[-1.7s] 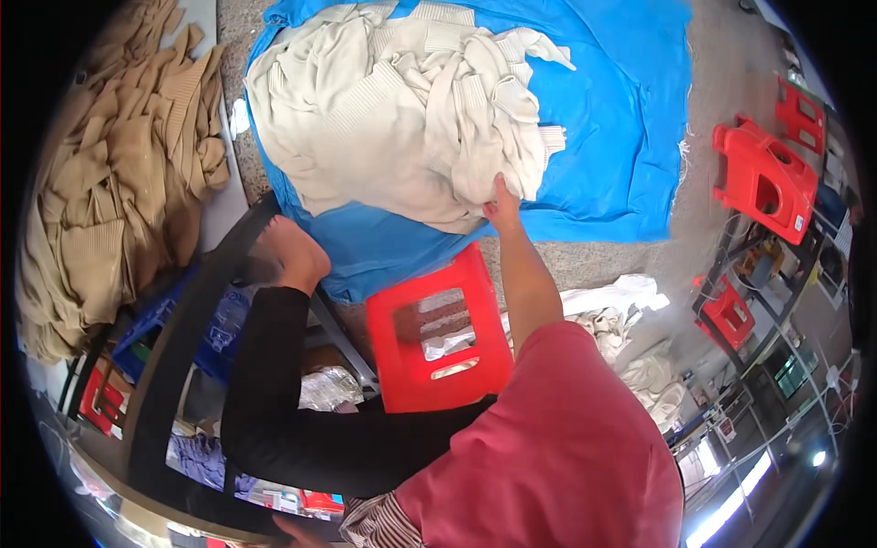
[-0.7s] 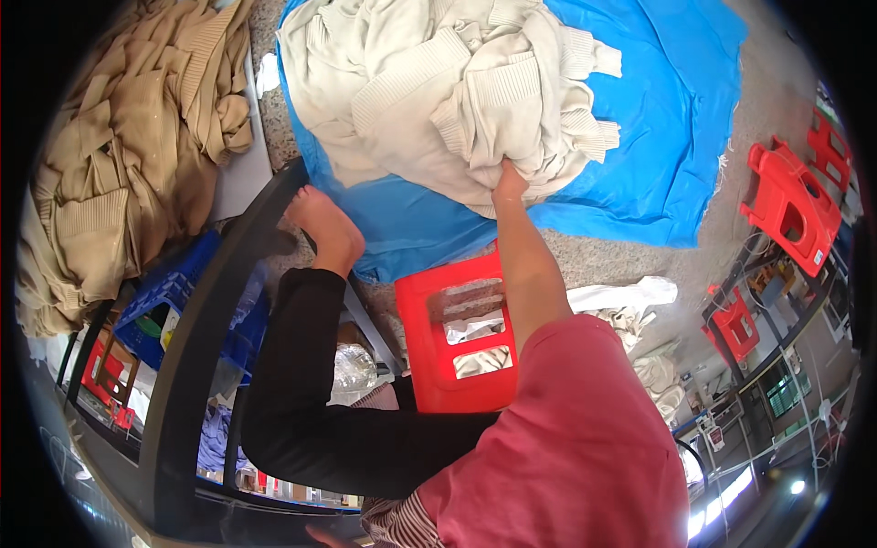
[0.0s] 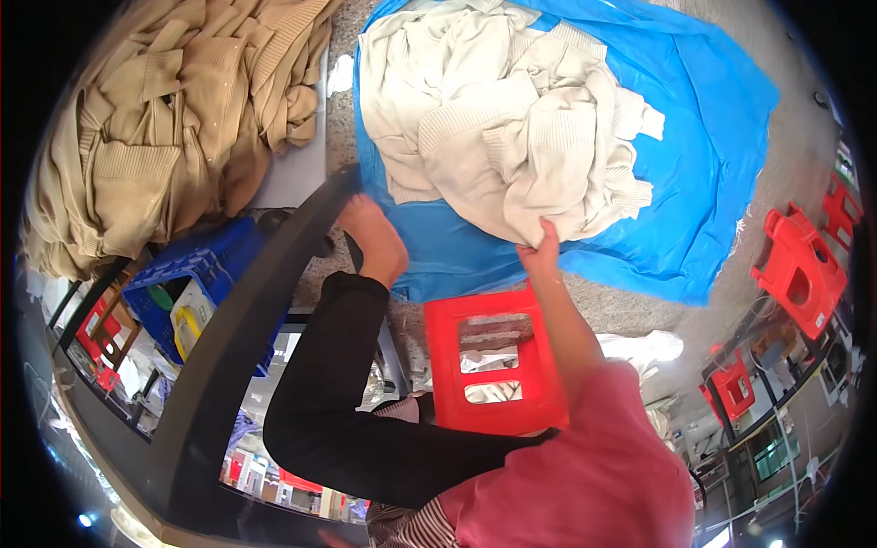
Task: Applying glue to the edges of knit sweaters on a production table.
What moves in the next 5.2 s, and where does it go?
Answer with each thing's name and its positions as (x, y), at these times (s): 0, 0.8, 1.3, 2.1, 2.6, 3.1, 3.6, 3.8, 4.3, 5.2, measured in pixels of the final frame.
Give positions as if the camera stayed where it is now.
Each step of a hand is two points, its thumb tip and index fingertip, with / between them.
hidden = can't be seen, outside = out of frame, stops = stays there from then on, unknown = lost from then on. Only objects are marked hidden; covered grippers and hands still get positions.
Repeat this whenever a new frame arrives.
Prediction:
bundle of cream knit sweaters: (500, 121) (498, 108) (510, 87) outside (390, 495) (400, 487) outside outside outside outside
cream knit sweater: hidden hidden hidden hidden hidden (395, 494) (409, 543) (411, 534) outside (422, 541)
left hand: (370, 203)/(366, 201) (376, 203)/(382, 200) (338, 385)/(307, 376) outside (393, 535)/(385, 526) (419, 523)/(419, 511) (457, 522)/(444, 521) (452, 523)/(441, 515) outside (446, 531)/(440, 531)
right hand: (551, 213)/(545, 208) (474, 154)/(472, 158) (487, 151)/(478, 143) outside (462, 520)/(443, 501) (515, 529)/(499, 516) outside outside/(389, 547) outside (412, 547)/(391, 536)

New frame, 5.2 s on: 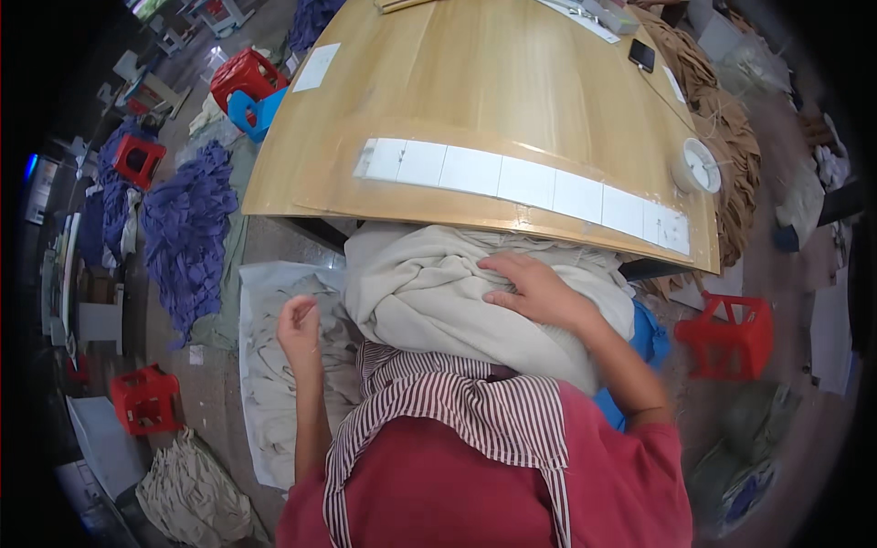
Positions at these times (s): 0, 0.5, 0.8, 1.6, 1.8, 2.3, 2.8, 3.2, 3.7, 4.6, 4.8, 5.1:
bundle of cream knit sweaters: (480, 295) (478, 283) (493, 249) (493, 249) (493, 249) (493, 249) (493, 249) (493, 249) hidden hidden hidden hidden
cream knit sweater: (459, 301) (466, 291) (444, 314) (402, 312) (385, 332) (418, 300) (466, 267) (478, 275) (506, 268) (505, 245) (534, 247) (525, 261)
left hand: (319, 306)/(310, 295) (374, 292)/(375, 281) (371, 289)/(375, 286) (234, 294)/(225, 288) (201, 351)/(195, 337) (288, 295)/(300, 287) (338, 260)/(340, 243) (318, 223)/(325, 205) (378, 204)/(379, 199) (383, 168)/(371, 154) (452, 181)/(451, 157) (583, 269)/(609, 232)
right hand: (494, 296)/(486, 266) (520, 262)/(518, 247) (564, 357)/(553, 343) (528, 324)/(518, 314) (454, 270)/(424, 226) (434, 194)/(409, 198) (541, 167)/(526, 135) (646, 205)/(639, 185) (668, 202)/(661, 206) (630, 197)/(637, 205) (624, 198)/(627, 204) (637, 230)/(635, 244)

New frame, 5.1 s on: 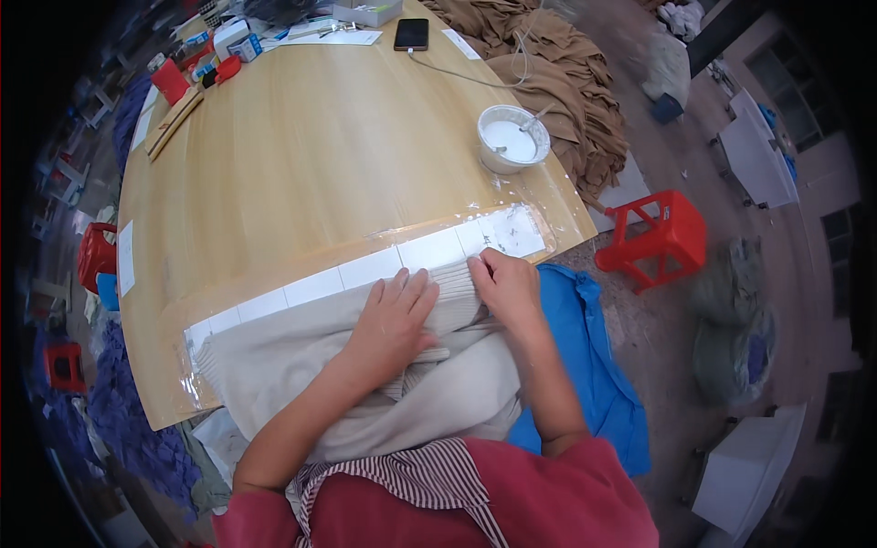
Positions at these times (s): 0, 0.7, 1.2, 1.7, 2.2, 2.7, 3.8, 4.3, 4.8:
cream knit sweater: (363, 370) (371, 343) (378, 347) (364, 345) (360, 352) (347, 361) (346, 353) (332, 357) (380, 358)
thin glue brush: (503, 148) (527, 142) (548, 134) (540, 236) (511, 251) (421, 268) (262, 338) (364, 231) (519, 155)
left hand: (428, 339)/(433, 288) (459, 295)/(477, 260) (461, 299)/(478, 264) (461, 296)/(478, 261) (472, 296)/(481, 260) (497, 303)/(493, 265) (499, 280)/(499, 247) (473, 316)/(472, 283) (254, 392)/(252, 373)
right hand: (469, 258)/(478, 269) (487, 166)/(505, 163) (526, 135)/(521, 137) (551, 236)/(535, 231) (508, 246)/(499, 248) (424, 266)/(424, 267) (275, 347)/(259, 339) (379, 252)/(365, 236) (373, 215)/(380, 177)

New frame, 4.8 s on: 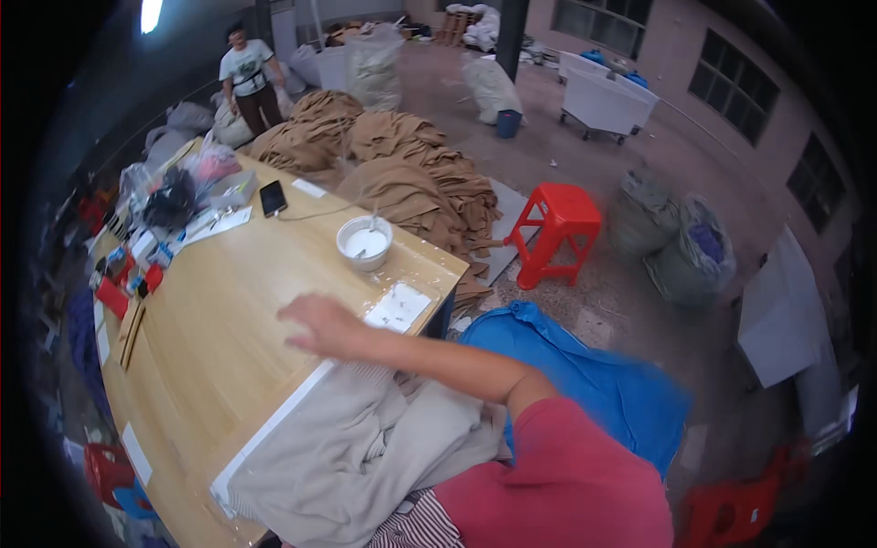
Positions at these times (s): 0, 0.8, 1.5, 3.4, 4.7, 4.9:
cream knit sweater: (363, 452) (325, 403) (183, 363) (224, 390) (263, 362) (252, 363)
left hand: (280, 518)/(272, 508) (339, 433)/(294, 389) (171, 404)/(174, 405) (233, 492)/(231, 493) (388, 372)/(369, 334) (393, 372)/(375, 335)
right hand: (292, 345)/(283, 318) (303, 393)/(287, 372) (200, 370)/(163, 338) (376, 350)/(351, 356) (373, 289)/(361, 284) (356, 271)/(356, 257)

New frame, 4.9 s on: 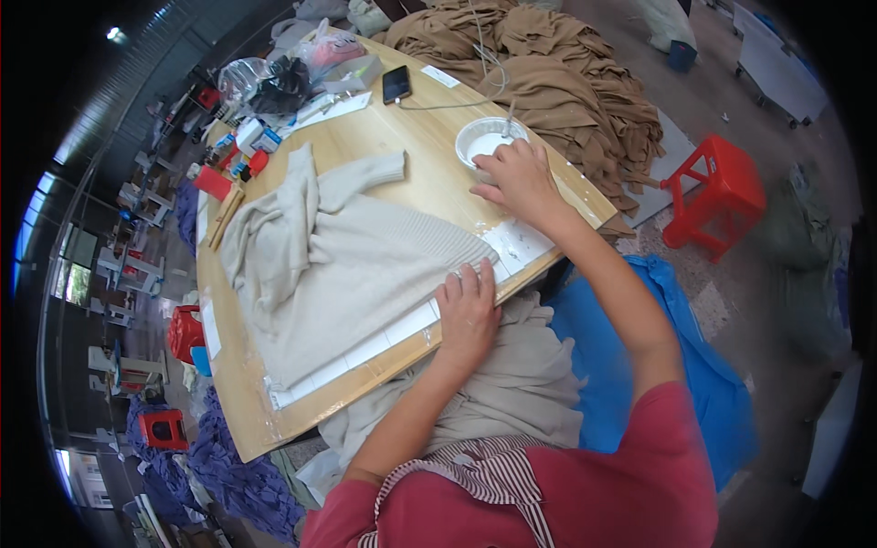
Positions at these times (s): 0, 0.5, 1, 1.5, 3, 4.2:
cream knit sweater: (336, 267) (337, 271) (345, 275) (358, 295) (335, 300) (338, 262)
thin glue brush: (484, 152) (509, 127) (514, 258) (471, 268) (317, 318) hidden
left hand: (494, 309)/(485, 263) (491, 309)/(483, 261) (498, 309)/(489, 260) (496, 293)/(488, 261) (500, 280)/(490, 253) (269, 309)/(260, 309)
right hand: (479, 182)/(482, 166) (497, 122)/(499, 122) (505, 259)/(504, 256) (471, 260)/(466, 261) (309, 317)/(319, 325) (477, 161)/(484, 138)

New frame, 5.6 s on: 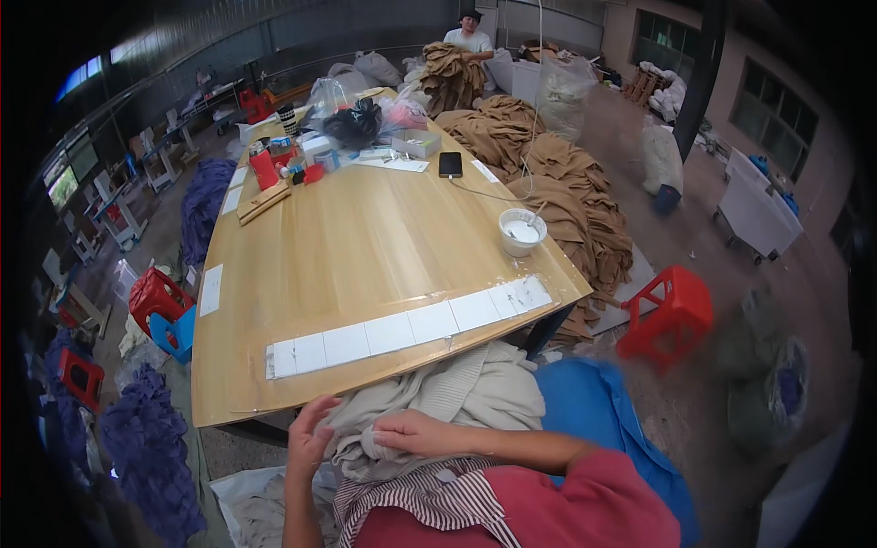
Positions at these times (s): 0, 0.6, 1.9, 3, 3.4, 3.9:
cream knit sweater: (425, 397) (436, 430) (391, 444) (411, 400) (395, 390) (395, 390)
left hand: (334, 422)/(331, 400) (342, 426)/(331, 422) (249, 456)/(254, 439) (304, 380)/(301, 379) (288, 360)/(291, 360) (285, 360)/(286, 361)
right hand: (378, 442)/(389, 446) (519, 447)/(520, 458) (509, 373)/(492, 354) (479, 307)/(483, 304) (473, 308)/(479, 306) (472, 308)/(478, 305)

